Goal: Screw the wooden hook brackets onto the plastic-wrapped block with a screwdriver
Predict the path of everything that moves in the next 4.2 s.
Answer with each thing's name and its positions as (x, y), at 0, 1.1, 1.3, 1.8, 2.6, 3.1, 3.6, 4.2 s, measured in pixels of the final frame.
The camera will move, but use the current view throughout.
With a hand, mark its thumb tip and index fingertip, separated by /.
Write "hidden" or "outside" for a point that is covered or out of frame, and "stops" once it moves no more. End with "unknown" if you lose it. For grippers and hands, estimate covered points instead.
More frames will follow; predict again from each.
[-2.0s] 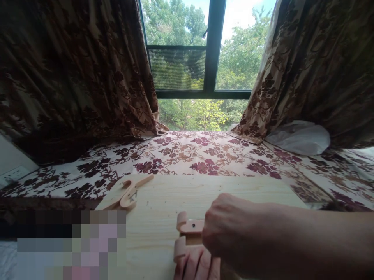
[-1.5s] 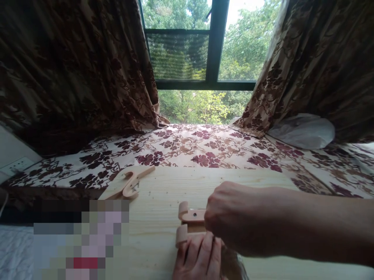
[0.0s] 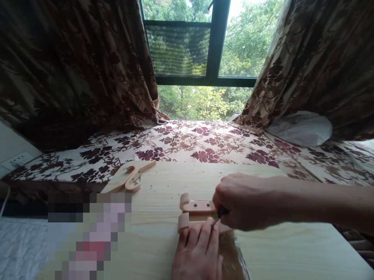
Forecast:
left hand: (223, 252)/(217, 227) (224, 251)/(218, 227) (223, 249)/(218, 231) (224, 251)/(218, 228) (219, 247)/(218, 226) (215, 245)/(220, 230) stops
right hand: (230, 216)/(233, 219) (224, 220)/(228, 228) (220, 227)/(234, 241) (222, 223)/(225, 232) (217, 223)/(224, 232) (224, 222)/(219, 229) (219, 217)/(222, 220) (219, 217)/(225, 227)

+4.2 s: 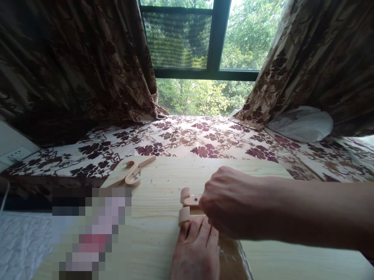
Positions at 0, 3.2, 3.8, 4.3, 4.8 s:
black-handled screwdriver: hidden hidden hidden (262, 225) (302, 270)

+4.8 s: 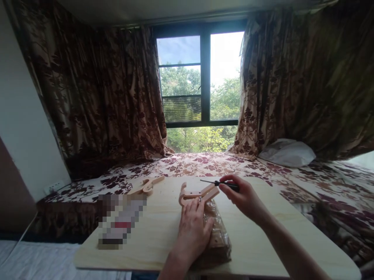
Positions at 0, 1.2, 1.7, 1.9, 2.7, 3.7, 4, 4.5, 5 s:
black-handled screwdriver: (223, 184) (214, 208) (221, 198) (209, 189) (203, 190) stops
left hand: (209, 218)/(204, 200) (209, 225)/(205, 207) (215, 242)/(206, 213) (214, 236)/(206, 211) (213, 233)/(204, 210) stops
right hand: (219, 186)/(221, 185) (217, 204)/(218, 212) (219, 194)/(221, 197) (206, 187)/(208, 192) (198, 185)/(203, 189) (195, 189)/(197, 186) stops

